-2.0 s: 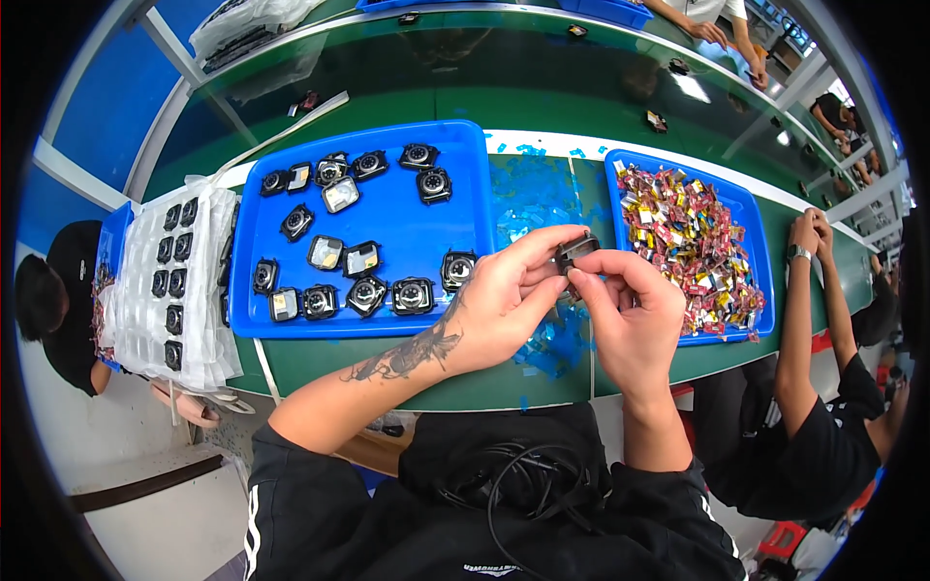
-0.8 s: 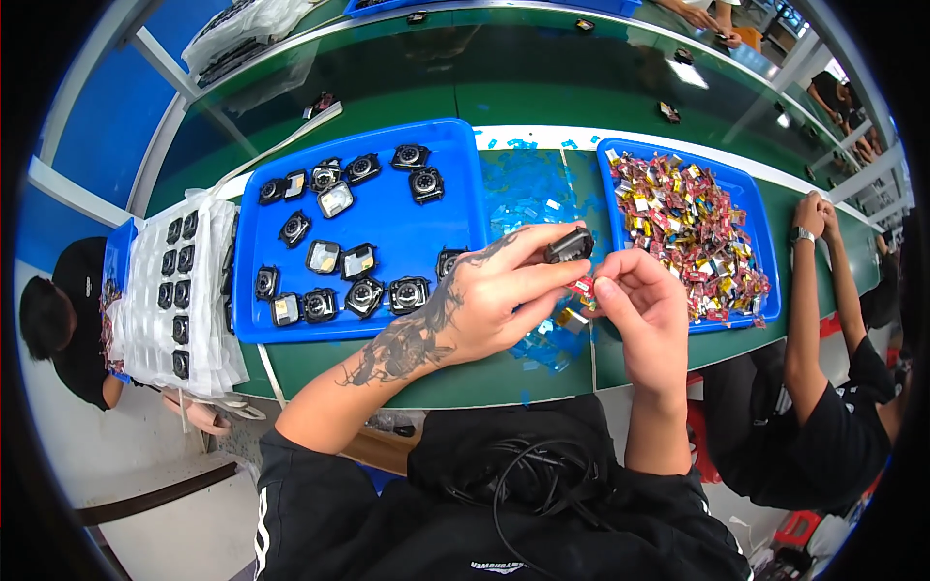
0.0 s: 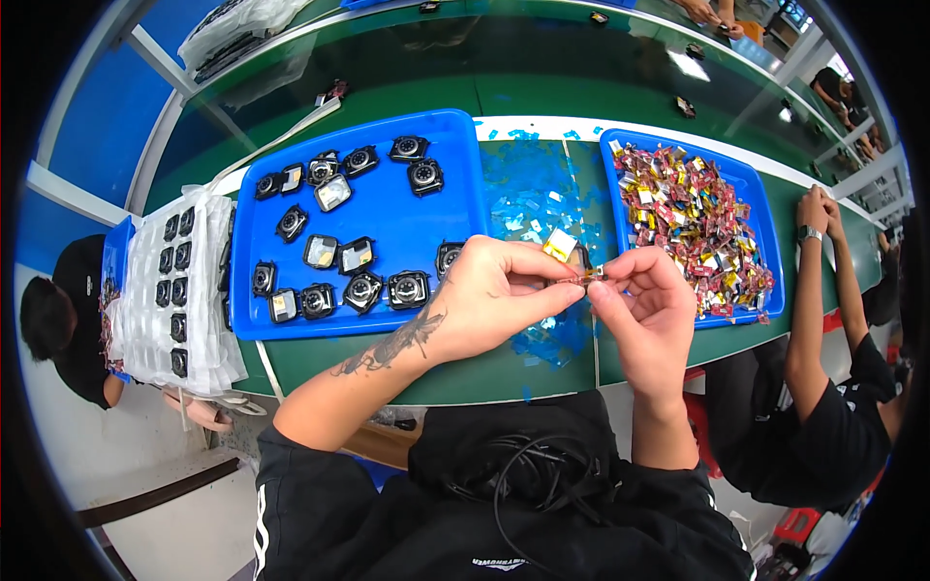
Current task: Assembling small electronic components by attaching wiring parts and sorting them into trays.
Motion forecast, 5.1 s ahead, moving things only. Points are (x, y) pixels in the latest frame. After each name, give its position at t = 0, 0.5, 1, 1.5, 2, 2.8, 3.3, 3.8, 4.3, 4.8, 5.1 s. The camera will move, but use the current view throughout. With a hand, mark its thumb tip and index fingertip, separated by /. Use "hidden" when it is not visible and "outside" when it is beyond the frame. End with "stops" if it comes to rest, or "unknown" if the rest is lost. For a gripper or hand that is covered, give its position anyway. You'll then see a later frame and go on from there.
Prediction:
black smartwatch case: (573, 261) (566, 260) (562, 258) (558, 258) (527, 216) (576, 81) stops
black smartwatch case: (321, 251) (321, 251) (321, 251) (321, 251) (321, 251) (361, 213) (500, 205) (549, 225) (558, 257) (537, 235) (547, 246)
red circuit board with battery: (577, 270) (572, 262) (572, 256) (562, 252) (526, 211) (572, 75) stops
red circuit board with battery: hidden hidden hidden hidden hidden hidden hidden (636, 280) (594, 306) (581, 298) (595, 314)
left hand: (573, 295)/(576, 281) (570, 286)/(580, 237) (563, 282)/(563, 222) (566, 279)/(563, 226) (550, 239)/(535, 175) (371, 196)/(360, 192) (524, 225)/(538, 185) (588, 287)/(596, 258) (578, 304)/(584, 301) (570, 272)/(567, 262) (577, 296)/(575, 279)
right hand: (584, 296)/(602, 267) (584, 281)/(620, 256) (580, 280)/(615, 250) (580, 279)/(605, 235) (573, 216)/(580, 171) (604, 92)/(613, 88) (689, 153)/(692, 158) (654, 261)/(651, 254) (581, 317)/(598, 307) (595, 271)/(609, 253) (589, 273)/(599, 268)

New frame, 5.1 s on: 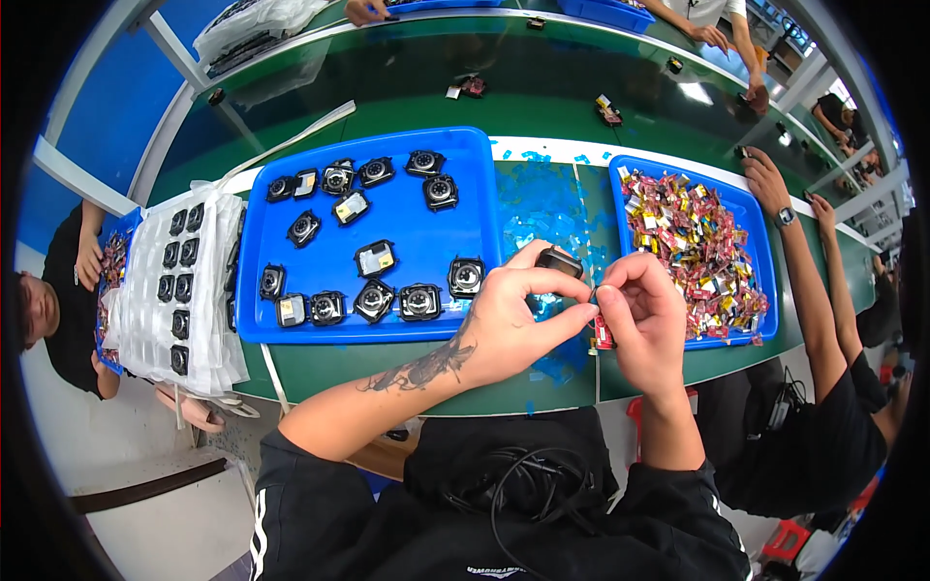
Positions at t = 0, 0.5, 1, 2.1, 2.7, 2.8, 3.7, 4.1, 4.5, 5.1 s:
black smartwatch case: (559, 264) (547, 257) (555, 254) (572, 257) (585, 266) (579, 258) (582, 288) (578, 284) (587, 288) (588, 209)
red circuit board with battery: (602, 331) (587, 310) (592, 283) (564, 303) (578, 311) (578, 304) (598, 313) (590, 299) (595, 305) (573, 225)
left hand: (586, 314)/(584, 297) (577, 305)/(577, 287) (559, 271)/(579, 238) (568, 292)/(582, 230) (568, 295)/(583, 243) (569, 288)/(579, 232) (570, 319)/(582, 307) (572, 314)/(593, 272) (572, 309)/(596, 273) (505, 250)/(517, 208)
right hand: (598, 292)/(607, 288) (619, 284)/(627, 270) (621, 294)/(625, 279) (580, 279)/(585, 268) (586, 276)/(616, 281) (572, 285)/(605, 271) (611, 304)/(612, 299) (590, 304)/(615, 277) (590, 305)/(618, 274) (612, 217)/(616, 181)

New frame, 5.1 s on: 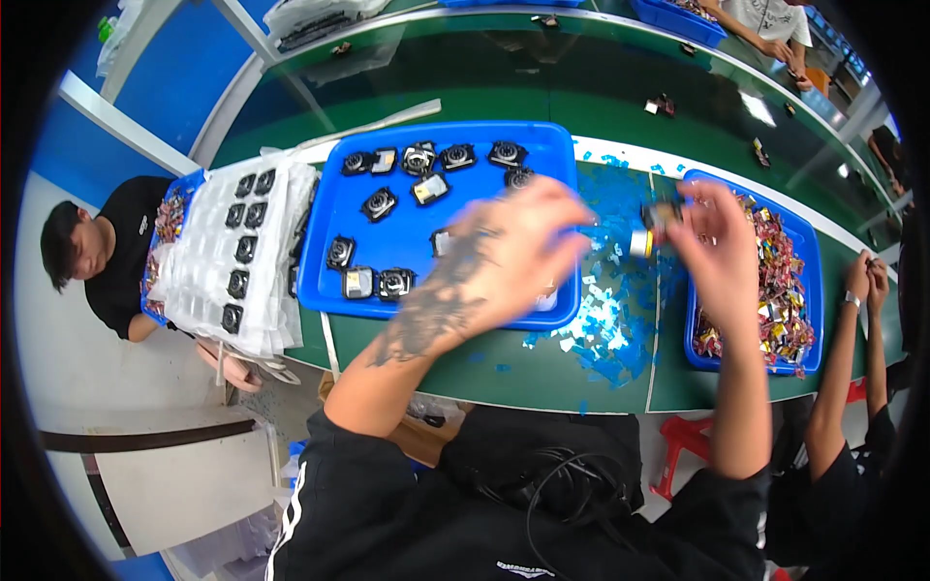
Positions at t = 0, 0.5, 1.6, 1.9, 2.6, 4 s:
black smartwatch case: (663, 218) (619, 120) (685, 124) stops
black smartwatch case: (442, 243) (450, 259) (560, 206) (637, 270) (618, 265) (620, 280)
red circuit board with battery: (651, 232) (611, 118) (681, 123) stops
red circuit board with battery: hidden hidden (737, 217) (665, 271) (658, 314) (641, 318)
left hand: (571, 250)/(585, 210) (446, 255)/(443, 237) (574, 231)/(592, 191) (634, 304)/(671, 289) (636, 329)/(641, 309) (640, 292)/(659, 280)
right hand: (674, 228)/(679, 192) (613, 123)/(628, 110) (744, 206)/(742, 206) (678, 258)/(675, 259) (660, 289)/(667, 282) (670, 302)/(673, 288)

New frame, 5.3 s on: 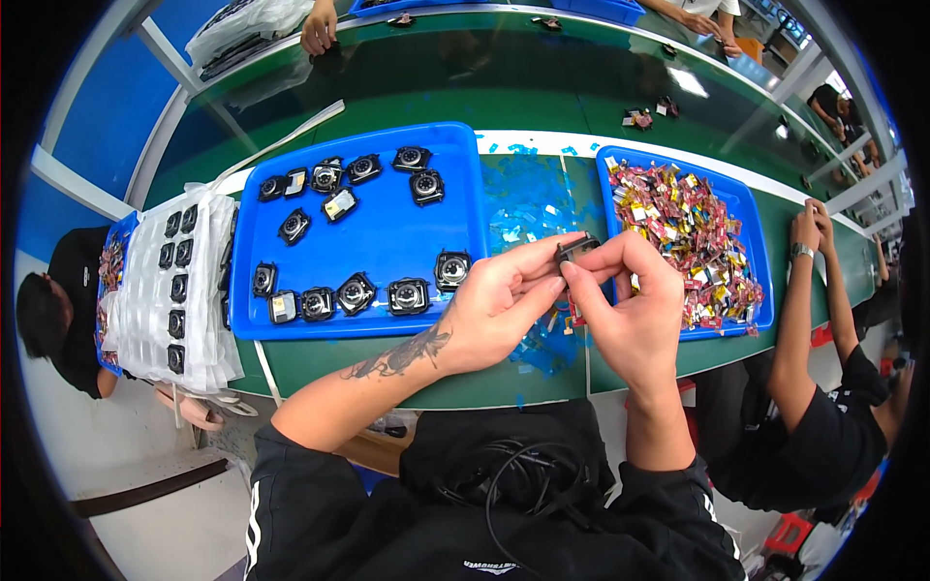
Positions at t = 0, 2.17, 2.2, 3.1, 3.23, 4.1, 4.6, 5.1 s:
black smartwatch case: (577, 251) (573, 266) (566, 265) (570, 84) stops
black smartwatch case: (426, 186) (426, 186) (426, 186) hidden hidden (465, 196) (495, 218) (534, 238)
red circuit board with battery: (574, 309) (558, 273) (554, 274) (568, 78) stops
red circuit board with battery: hidden hidden hidden hidden hidden (654, 152) (604, 262) (585, 271)
left hand: (556, 283)/(577, 234) (562, 293)/(578, 236) (561, 292)/(574, 230) (427, 213)/(426, 168) (408, 220)/(407, 175) (471, 187)/(477, 176) (505, 209)/(515, 189) (565, 306)/(569, 266)
right hand: (570, 267)/(587, 266) (572, 284)/(595, 246) (570, 283)/(591, 243) (599, 82)/(624, 68) (630, 87)/(637, 78) (668, 154)/(671, 160) (620, 246)/(618, 236) (568, 275)/(587, 260)

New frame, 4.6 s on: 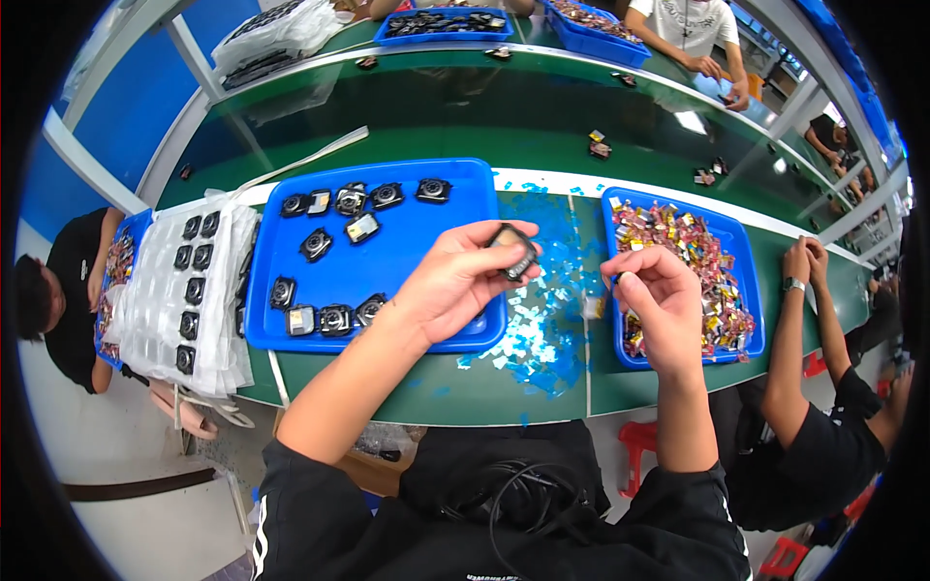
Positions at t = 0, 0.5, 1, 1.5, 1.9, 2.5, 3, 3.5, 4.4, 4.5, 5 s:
black smartwatch case: (511, 251) (545, 270) (538, 272) (540, 279) (543, 286) (558, 264) (559, 266) (563, 273) (562, 302) (561, 305) (567, 300)
red circuit board with battery: (604, 293) (584, 301) (570, 317) (568, 323) (568, 333) (550, 309) (552, 306) (548, 314) (575, 324) (576, 322) (570, 311)
left hand: (518, 243)/(527, 226) (569, 333)/(573, 297) (569, 319)/(566, 300) (564, 318)/(559, 313) (566, 316)/(568, 316) (546, 295)/(561, 238) (554, 302)/(564, 249) (551, 300)/(567, 247) (560, 333)/(568, 323) (562, 334)/(566, 330) (556, 324)/(581, 288)
right hand: (619, 279)/(618, 270) (573, 304)/(590, 291) (571, 286)/(576, 288) (575, 299)/(584, 295) (579, 306)/(569, 288) (569, 291)/(570, 277) (565, 285)/(570, 277) (568, 288)/(592, 282) (595, 327)/(601, 311) (591, 330)/(599, 309) (580, 314)/(607, 292)

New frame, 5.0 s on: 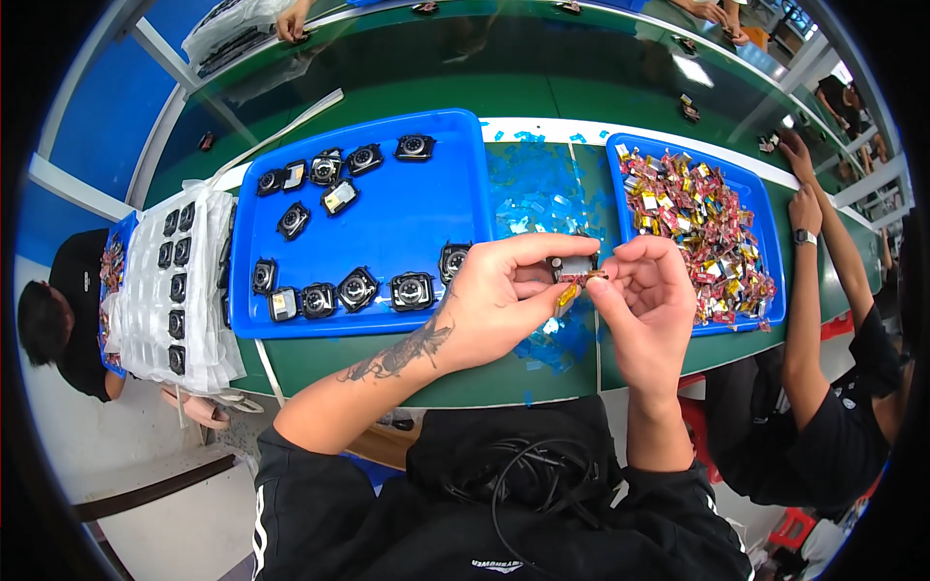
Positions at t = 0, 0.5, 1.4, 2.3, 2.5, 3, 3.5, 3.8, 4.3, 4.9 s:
black smartwatch case: (574, 266) (576, 259) (567, 90) (618, 86) stops
black smartwatch case: (339, 198) (339, 198) hidden (527, 230) (537, 236) (523, 233) (532, 224) (540, 243) stops
red circuit board with battery: (578, 280) (568, 277) (558, 86) (612, 80) stops
red circuit board with battery: hidden hidden hidden hidden hidden (710, 166) (622, 255) (595, 275) (582, 282) (586, 299)
left hand: (563, 291)/(591, 249) (564, 282)/(592, 248) (349, 193)/(347, 172) (509, 201)/(528, 205) (531, 212)/(540, 201) (534, 224)/(540, 196) (570, 283)/(597, 240) (568, 299)/(594, 275) (577, 295)/(577, 276) (574, 295)/(573, 276)
right hand: (591, 279)/(621, 253) (581, 270)/(614, 223) (568, 88)/(589, 73) (623, 183)/(632, 168) (671, 177)/(672, 171) (713, 156)/(717, 159) (642, 245)/(632, 222) (608, 259)/(599, 248) (585, 273)/(591, 268) (599, 268)/(599, 274)

